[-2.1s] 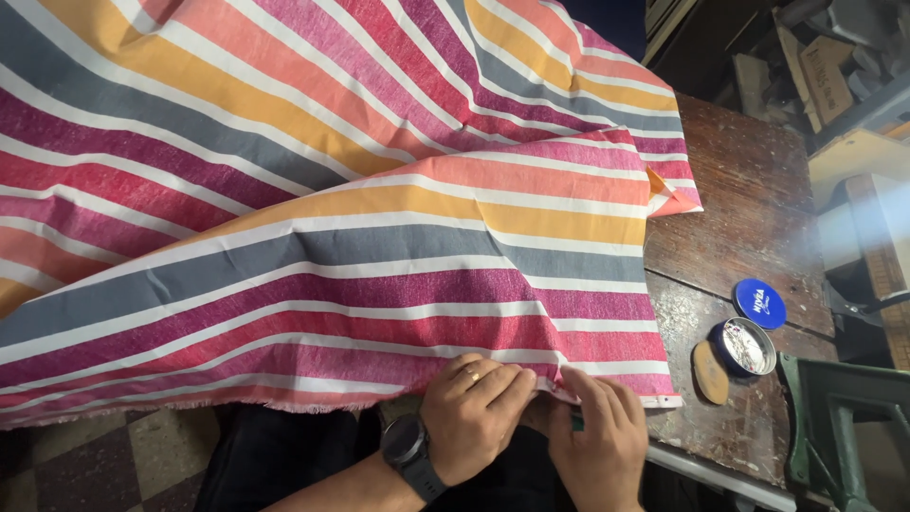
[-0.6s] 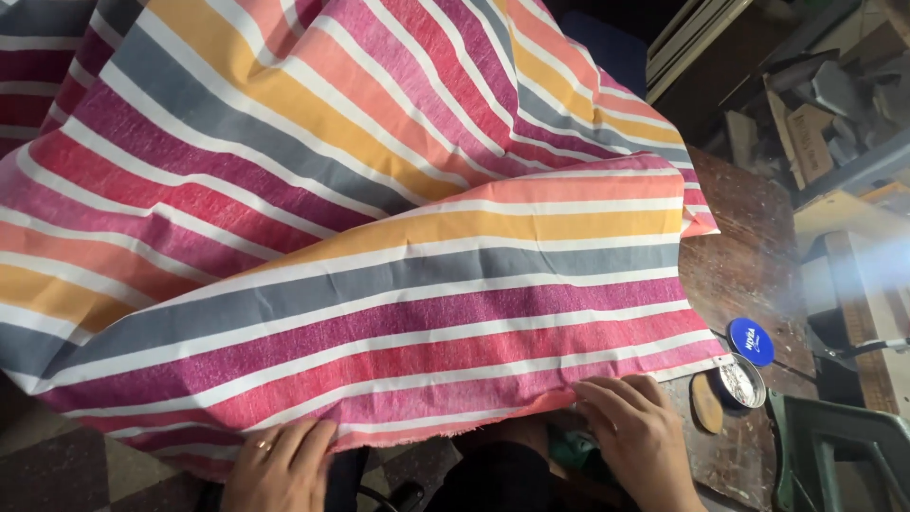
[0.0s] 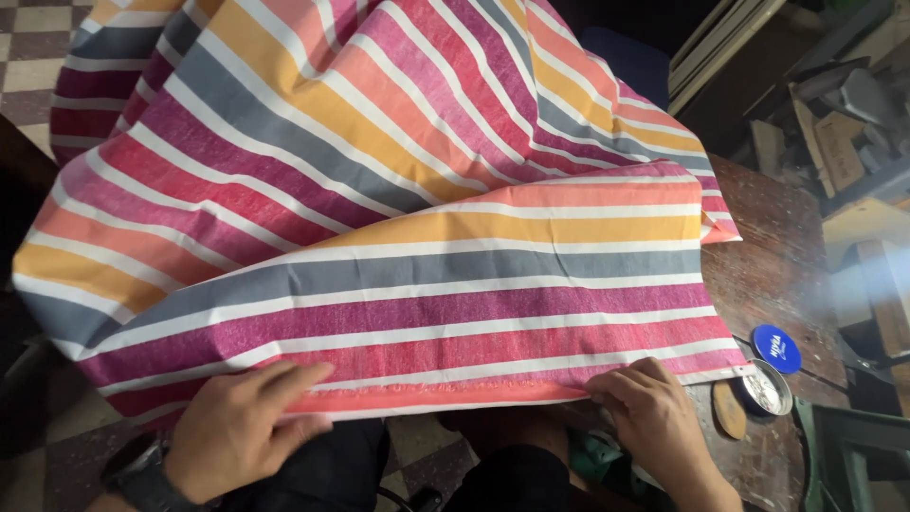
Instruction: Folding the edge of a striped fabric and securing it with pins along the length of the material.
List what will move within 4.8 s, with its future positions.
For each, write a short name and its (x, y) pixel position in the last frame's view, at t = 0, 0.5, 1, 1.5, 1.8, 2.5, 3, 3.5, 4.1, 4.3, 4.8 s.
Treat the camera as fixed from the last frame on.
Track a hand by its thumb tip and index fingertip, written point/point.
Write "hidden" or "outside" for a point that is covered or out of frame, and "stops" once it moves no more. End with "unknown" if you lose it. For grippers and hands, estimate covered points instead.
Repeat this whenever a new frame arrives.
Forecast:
striped fabric: (398, 228) (403, 228) (413, 238) (417, 239) (419, 239) (423, 241) stops
left hand: (326, 422)/(329, 369) (426, 422)/(448, 393) (550, 399)/(558, 396) (557, 400)/(555, 412) (534, 405)/(548, 409) (552, 395)/(551, 413) (552, 395)/(558, 410) (542, 400)/(559, 390) (547, 405)/(558, 416) (559, 403)/(563, 407) (551, 392)/(549, 401)
right hand: (602, 392)/(590, 390) (588, 395)/(582, 383) (594, 399)/(588, 388) (584, 405)/(584, 399) (590, 394)/(585, 393) (589, 396)/(587, 389) (588, 395)/(587, 392) (593, 383)/(588, 379) (631, 390)/(632, 370) (588, 425)/(604, 386) (579, 428)/(592, 391)

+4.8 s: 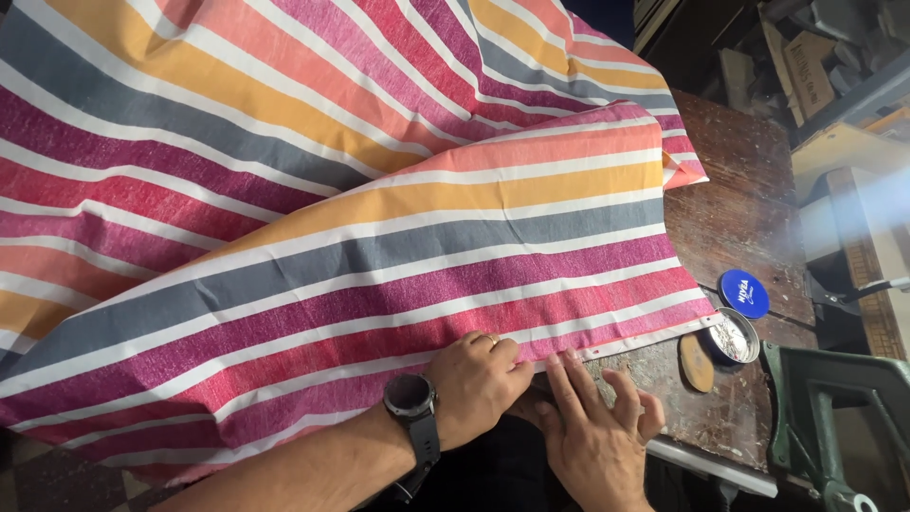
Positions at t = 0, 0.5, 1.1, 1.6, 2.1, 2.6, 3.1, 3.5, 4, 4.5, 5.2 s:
striped fabric: (363, 216) (363, 217) (365, 221) (396, 203) (407, 201) (406, 202) (401, 200) (398, 200) (397, 200) (390, 199) (357, 220)
right hand: (542, 401)/(552, 362) (537, 409)/(546, 364) (536, 411)/(545, 363) (732, 335)/(732, 319) (748, 325)/(733, 326) (748, 330)/(730, 323) (724, 331)/(732, 324) (744, 329)/(734, 318) (757, 326)/(735, 324) (740, 333)/(730, 321) (561, 382)/(544, 364)

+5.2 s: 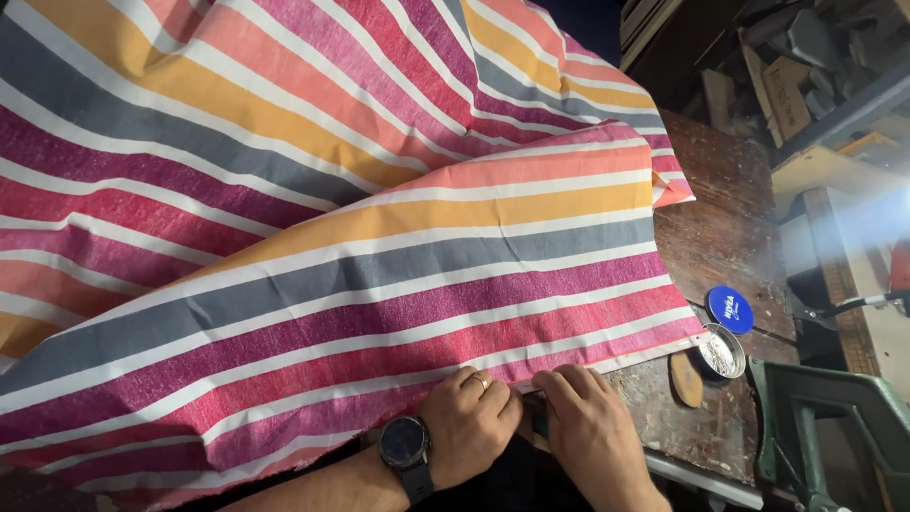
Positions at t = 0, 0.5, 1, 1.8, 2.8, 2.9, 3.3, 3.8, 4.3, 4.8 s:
striped fabric: (348, 235) (351, 233) (390, 222) (398, 214) (394, 213) (394, 213) (355, 219) (350, 230) stops
small sewing pin: hidden hidden hidden hidden (721, 329) (725, 330) (642, 342) (529, 358) (521, 356) (518, 352)
left hand: (508, 390)/(504, 401) (504, 386)/(506, 394) (507, 384)/(509, 393) (491, 361)/(496, 365) (487, 359)/(493, 364) (486, 360)/(493, 364) (497, 373)/(501, 371) (490, 367)/(499, 369) (488, 359)/(497, 373) (489, 356)/(495, 367)
right hand: (553, 401)/(536, 382) (525, 417)/(534, 391) (706, 378)/(696, 357) (711, 353)/(718, 349) (722, 335)/(716, 338) (732, 334)/(724, 333) (659, 352)/(655, 353) (535, 357)/(530, 358) (529, 355)/(524, 366) (530, 361)/(523, 349)

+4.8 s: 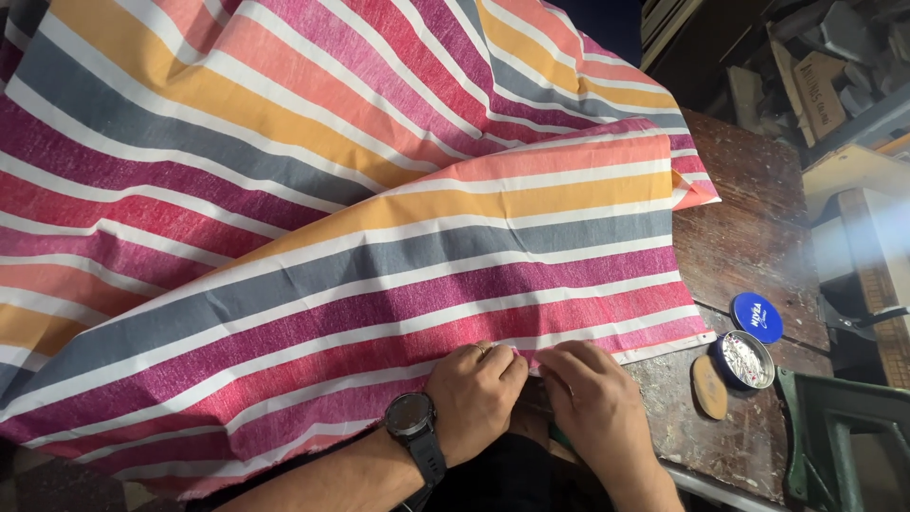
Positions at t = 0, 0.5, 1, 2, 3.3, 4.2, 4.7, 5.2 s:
left hand: (504, 363)/(511, 374) (509, 361)/(514, 371) (525, 356)/(520, 365) (517, 381)/(522, 365) (450, 387)/(464, 386) (498, 391)/(496, 396) (489, 386)/(486, 394) (477, 389)/(487, 393)
right hand: (546, 369)/(539, 357) (544, 380)/(540, 366) (550, 369)/(548, 359) (555, 369)/(548, 351) (508, 391)/(499, 379) (514, 396)/(503, 383) (524, 383)/(510, 382) (520, 382)/(516, 384)

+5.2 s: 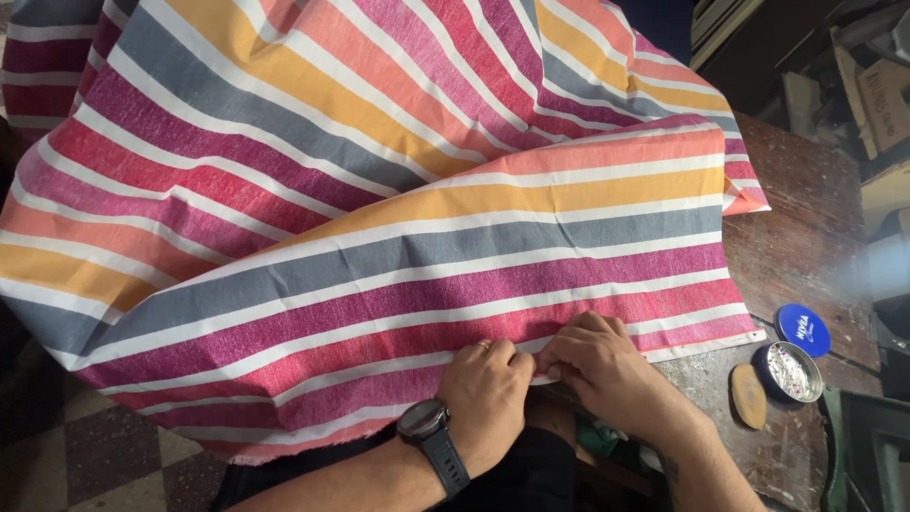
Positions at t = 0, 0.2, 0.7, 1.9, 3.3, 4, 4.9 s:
left hand: (509, 377)/(519, 382) (506, 384)/(521, 376) (531, 374)/(521, 384) (518, 383)/(531, 369) (514, 376)/(526, 362) (523, 376)/(522, 384) (499, 405)/(512, 395)
right hand: (554, 373)/(550, 375) (552, 374)/(542, 361) (571, 386)/(566, 370) (563, 373)/(544, 345) (544, 407)/(549, 375) (545, 388)/(547, 377) (546, 387)/(532, 399)

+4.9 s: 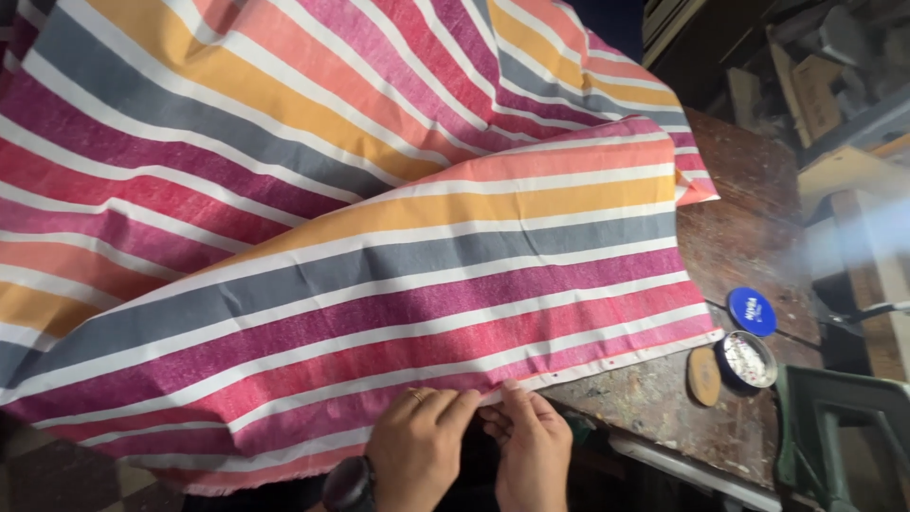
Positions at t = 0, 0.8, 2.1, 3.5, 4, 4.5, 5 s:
left hand: (466, 404)/(479, 393) (474, 386)/(470, 398) (465, 382)/(454, 394) (463, 389)/(462, 376) (460, 383)/(454, 393) (471, 440)/(463, 429) (490, 372)/(488, 366)
right hand: (513, 382)/(499, 395) (512, 374)/(498, 384) (490, 378)/(488, 386) (500, 369)/(500, 376) stops

